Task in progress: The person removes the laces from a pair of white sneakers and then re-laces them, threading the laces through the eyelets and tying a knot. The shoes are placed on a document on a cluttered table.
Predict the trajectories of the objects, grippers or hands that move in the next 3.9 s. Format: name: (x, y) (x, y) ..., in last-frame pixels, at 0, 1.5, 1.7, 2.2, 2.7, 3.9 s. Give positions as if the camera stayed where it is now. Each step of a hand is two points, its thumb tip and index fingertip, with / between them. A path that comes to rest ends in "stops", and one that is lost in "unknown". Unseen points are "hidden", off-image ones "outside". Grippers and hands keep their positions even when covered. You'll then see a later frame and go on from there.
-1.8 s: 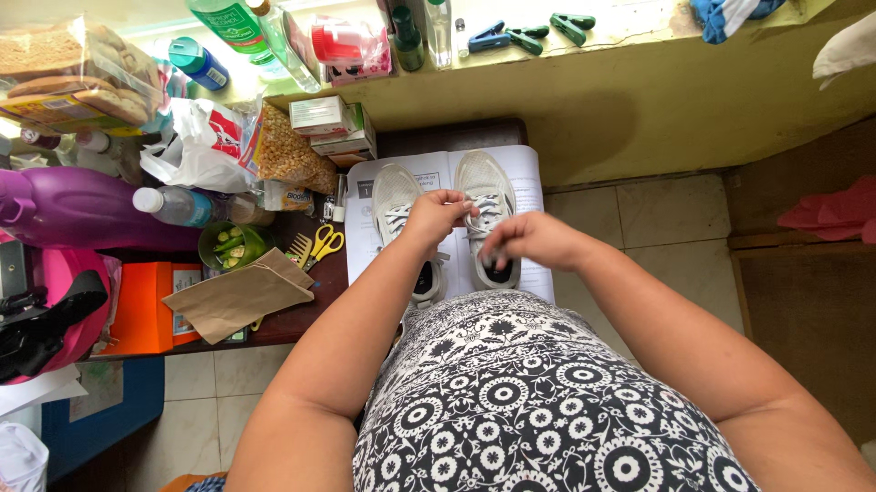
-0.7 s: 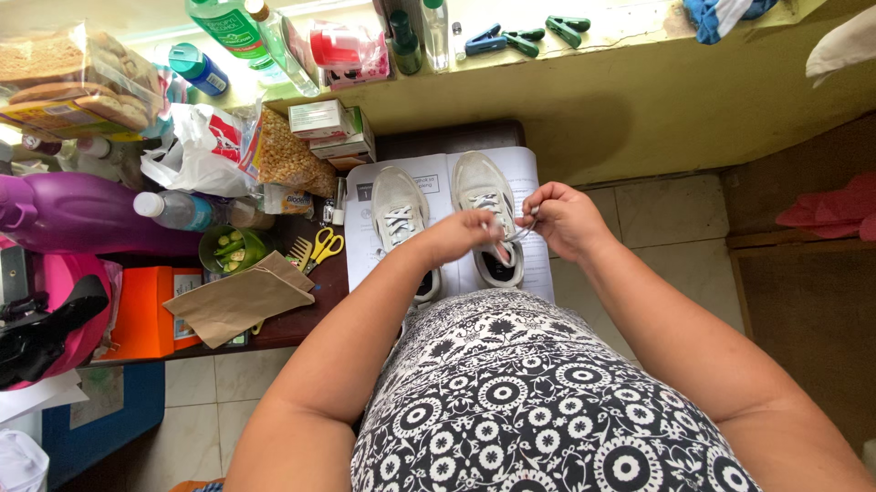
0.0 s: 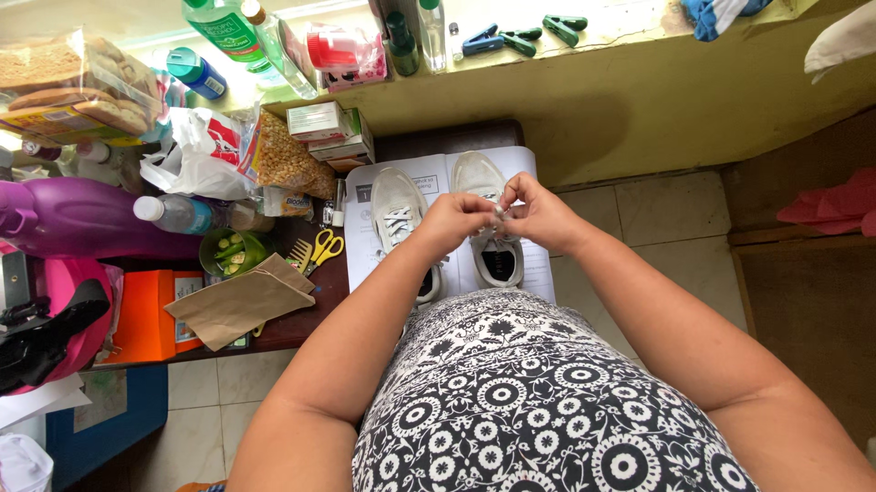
white sneaker: (489, 219) (489, 219) (489, 219) (489, 219) (491, 221) (488, 198)
white shoelace: (398, 227) (398, 227) (398, 227) (413, 238) (414, 244) (430, 237)
left hand: (491, 220)/(495, 216) (478, 220)/(486, 214) (465, 205)/(467, 198) (393, 201)/(396, 191) (426, 281)/(412, 288) (427, 279)/(400, 243)
right hand: (494, 223)/(503, 199) (506, 233)/(516, 228) (523, 259)/(531, 253) (522, 203)/(515, 198) (508, 267)/(523, 261) (507, 267)/(520, 224)

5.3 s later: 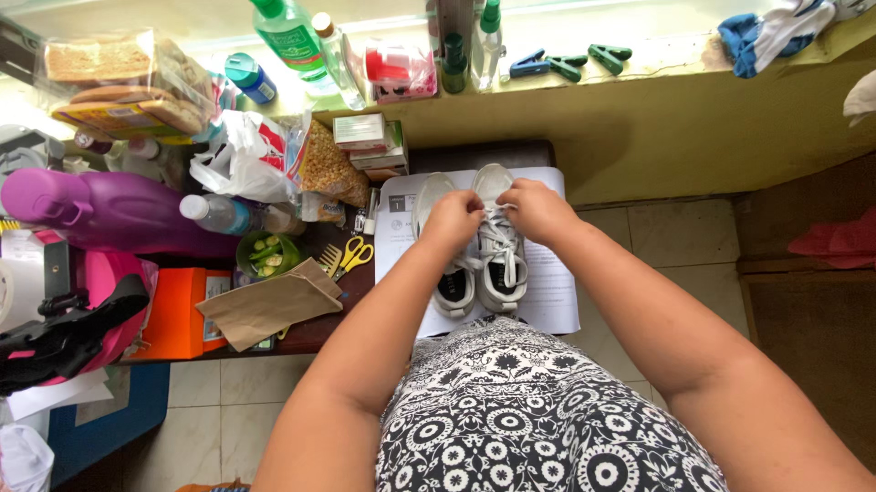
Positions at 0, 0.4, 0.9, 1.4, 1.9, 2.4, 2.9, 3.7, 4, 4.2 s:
white sneaker: (446, 246) (446, 246) (446, 246) (443, 241) (445, 226) (446, 222) (445, 233) (445, 213) (444, 229) (447, 241)
white sneaker: (500, 239) (500, 239) (500, 239) (495, 234) (508, 214) (509, 212) (503, 225) (510, 202) (502, 221) (502, 235)
white shoelace: hidden (441, 230) (441, 230) (447, 250) (450, 251) (451, 247) (448, 245) (450, 236) (448, 241) (450, 246)
left hand: (482, 213)/(478, 208) (489, 212)/(488, 209) (438, 241)/(399, 234) (440, 287)/(420, 234) (437, 283)/(416, 225) (441, 279)/(418, 220) (432, 280)/(419, 222) (437, 273)/(417, 213) (433, 284)/(418, 224) (436, 284)/(421, 231)
right hand: (510, 212)/(501, 205) (508, 221)/(504, 216) (515, 252)/(524, 242) (514, 285)/(515, 238) (520, 278)/(530, 226) (520, 272)/(529, 219) (522, 281)/(522, 231) (517, 268)/(530, 215) (521, 280)/(524, 229) (520, 284)/(519, 237)

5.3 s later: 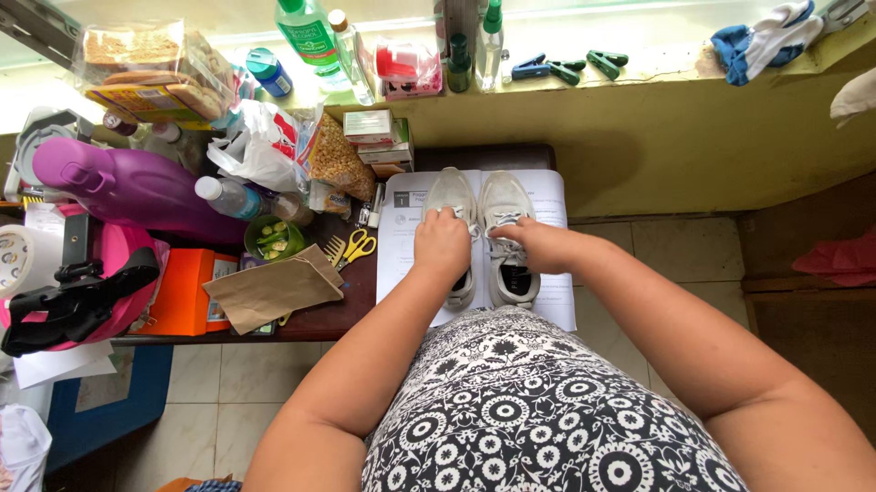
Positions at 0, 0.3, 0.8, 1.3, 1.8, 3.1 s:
white sneaker: (509, 238) (509, 238) (509, 238) (509, 238) (511, 217) (506, 235)
left hand: (460, 240)/(458, 234) (463, 239)/(452, 229) (441, 232)/(429, 227) (442, 254)/(417, 231) (446, 275)/(432, 226) (455, 250)/(422, 199)
right hand: (536, 263)/(488, 233) (529, 237)/(497, 227) (552, 244)/(550, 204) (533, 276)/(529, 254) (534, 271)/(535, 225) (534, 238)/(540, 199)

